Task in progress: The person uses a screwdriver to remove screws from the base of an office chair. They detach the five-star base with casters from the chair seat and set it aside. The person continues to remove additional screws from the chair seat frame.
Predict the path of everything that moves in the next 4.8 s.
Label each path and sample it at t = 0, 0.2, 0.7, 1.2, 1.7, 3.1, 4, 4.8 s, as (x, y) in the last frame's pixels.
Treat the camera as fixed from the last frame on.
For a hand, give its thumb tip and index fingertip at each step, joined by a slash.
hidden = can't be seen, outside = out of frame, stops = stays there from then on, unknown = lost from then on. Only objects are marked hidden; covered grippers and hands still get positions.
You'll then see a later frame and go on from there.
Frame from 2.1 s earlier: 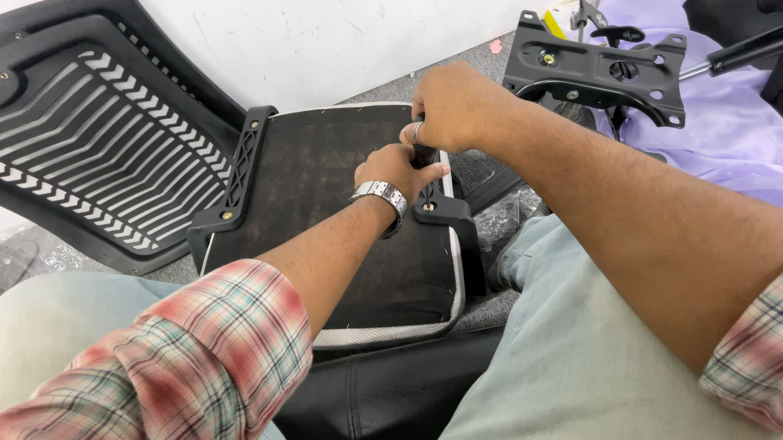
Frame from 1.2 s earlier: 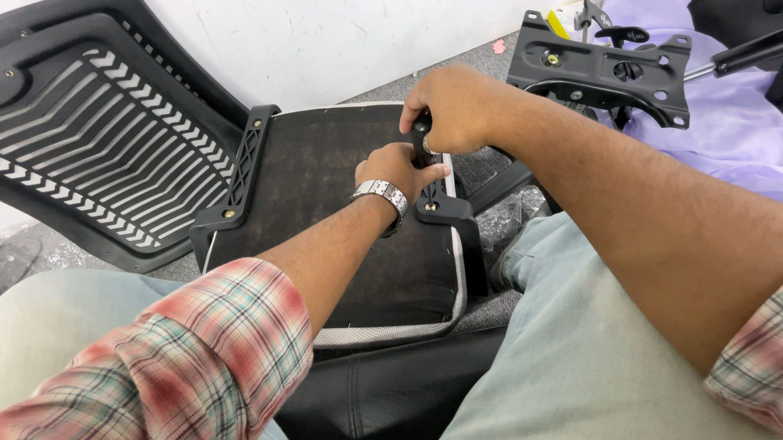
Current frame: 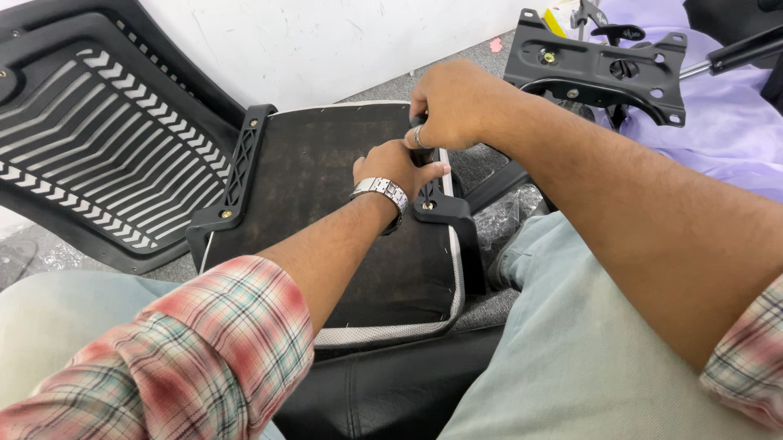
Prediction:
right hand: (416, 145)/(428, 124) (435, 145)/(415, 138) (422, 149)/(415, 132) (409, 147)/(434, 130) (418, 148)/(416, 129) (419, 148)/(408, 139) (397, 131)/(438, 134) (407, 148)/(446, 139)

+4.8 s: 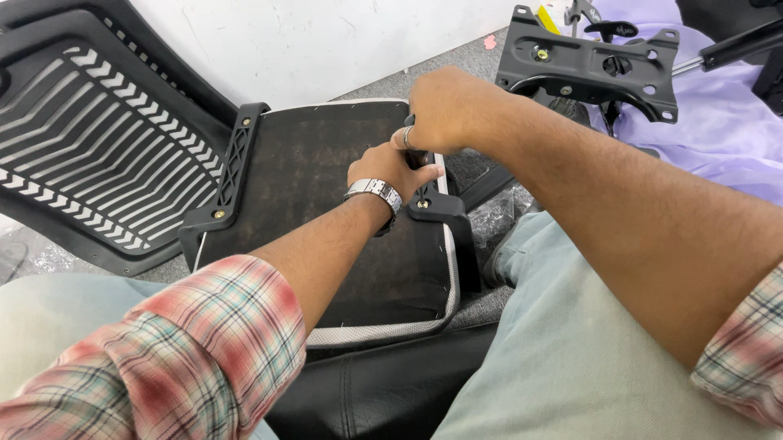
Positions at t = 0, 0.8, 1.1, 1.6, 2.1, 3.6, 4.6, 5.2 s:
black-handled screwdriver: (415, 149) (417, 143) (415, 149) (412, 142) (415, 145) (407, 138) (302, 176) (314, 175)
left hand: (443, 172)/(409, 161) (446, 171)/(418, 166) (444, 168)/(414, 152) (444, 170)/(415, 164) (446, 172)/(416, 169) (438, 159)/(417, 160) (318, 164)/(325, 182) (330, 164)/(335, 180)
right hand: (400, 145)/(439, 136) (419, 148)/(415, 132) (401, 146)/(427, 138) (415, 153)/(410, 141) (426, 155)/(411, 143) (413, 132)/(410, 105) (423, 156)/(428, 175) (410, 153)/(418, 182)

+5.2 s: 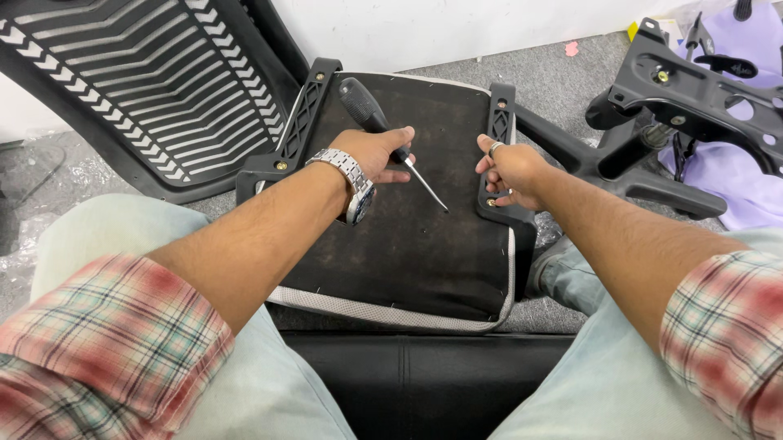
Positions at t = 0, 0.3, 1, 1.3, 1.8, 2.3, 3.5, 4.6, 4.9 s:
black-handled screwdriver: (389, 139) (389, 141) (401, 146) (417, 131) (493, 99) (509, 114) (507, 120) (508, 129) (504, 131)
left hand: (409, 131)/(407, 149) (410, 134)/(406, 150) (425, 143)/(416, 161) (449, 133)/(438, 141) (517, 135)/(498, 128) (521, 151)/(504, 141) (522, 157)/(500, 149) (522, 164)/(497, 153) (524, 162)/(504, 150)
right hand: (482, 139)/(482, 171) (489, 139)/(487, 171) (494, 148)/(496, 171) (476, 121)/(481, 143) (485, 105)/(498, 72) (504, 121)/(511, 91) (508, 128)/(505, 105) (529, 137)/(507, 128) (501, 118)/(545, 113)

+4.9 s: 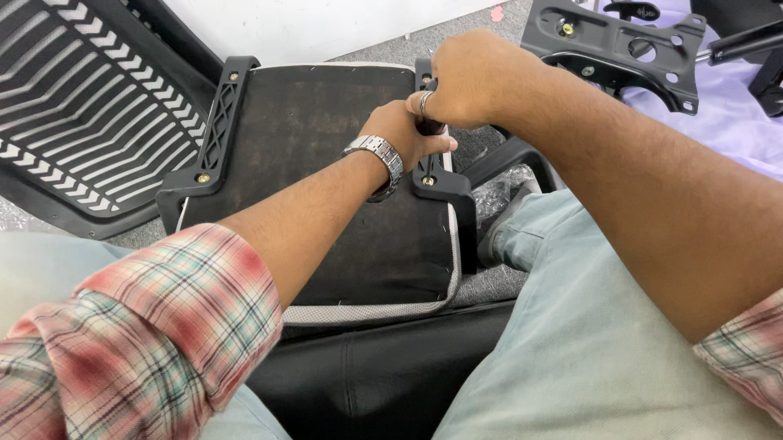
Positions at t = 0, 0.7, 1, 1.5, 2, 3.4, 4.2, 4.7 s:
black-handled screwdriver: (429, 120) (428, 117) (431, 118) (413, 94) (357, 144) (412, 167) (418, 157) (416, 159)
left hand: (454, 147)/(435, 138) (458, 152)/(433, 137) (455, 149)/(432, 138) (439, 122)/(419, 119) (373, 132)/(372, 141) (431, 180)/(426, 186) (432, 181)/(431, 171) (430, 174)/(415, 172)
right hand: (421, 108)/(464, 97) (436, 117)/(428, 109) (422, 116)/(433, 96) (420, 37)/(422, 62) (431, 119)/(434, 136) (434, 104)/(434, 136) (445, 104)/(442, 141) (445, 146)/(439, 149)

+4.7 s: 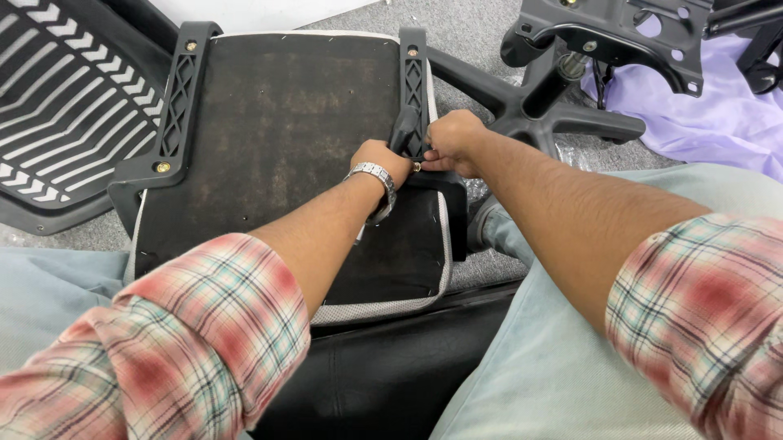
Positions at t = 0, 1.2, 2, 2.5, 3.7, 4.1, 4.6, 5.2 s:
black-handled screwdriver: (399, 149) (380, 161) (379, 160) (377, 159) (378, 162) (395, 155) (395, 156) (386, 158)
left hand: (414, 165)/(398, 162) (415, 166)/(390, 177) (414, 166)/(388, 172) (413, 166)/(389, 173) (412, 168)/(396, 172) (416, 178)/(408, 164) (418, 178)/(410, 166) (407, 169)/(405, 171)
right hand: (428, 135)/(423, 138) (423, 135)/(420, 136) (423, 130)/(421, 130) (420, 130)/(418, 135) (419, 136)/(415, 141) (422, 131)/(415, 135) (410, 160)/(419, 167) (404, 166)/(427, 176)

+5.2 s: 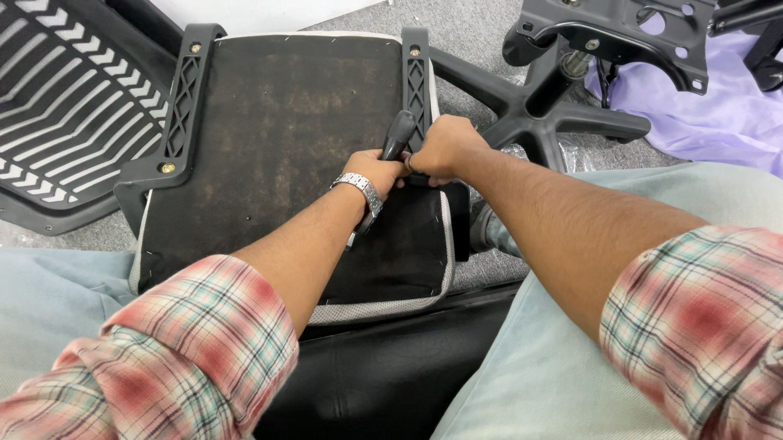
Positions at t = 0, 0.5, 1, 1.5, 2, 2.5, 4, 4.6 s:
black-handled screwdriver: (389, 154) (376, 145) (360, 132) (381, 142) (556, 134) (694, 277) (568, 163) (431, 211)
brass screw: hidden (407, 142) (391, 127) (484, 103) (738, 133) hidden hidden hidden
left hand: (410, 165)/(408, 167) (402, 143)/(403, 148) (391, 124)/(389, 144) (429, 106)/(422, 133) (628, 131)/(643, 94) (762, 298)/(765, 283) (498, 107)/(506, 127) (241, 187)/(248, 203)
right hand: (407, 161)/(431, 171) (412, 135)/(405, 140) (396, 119)/(391, 128) (498, 84)/(479, 94) (765, 133)/(736, 124) outside (644, 49)/(600, 94) (413, 156)/(418, 188)

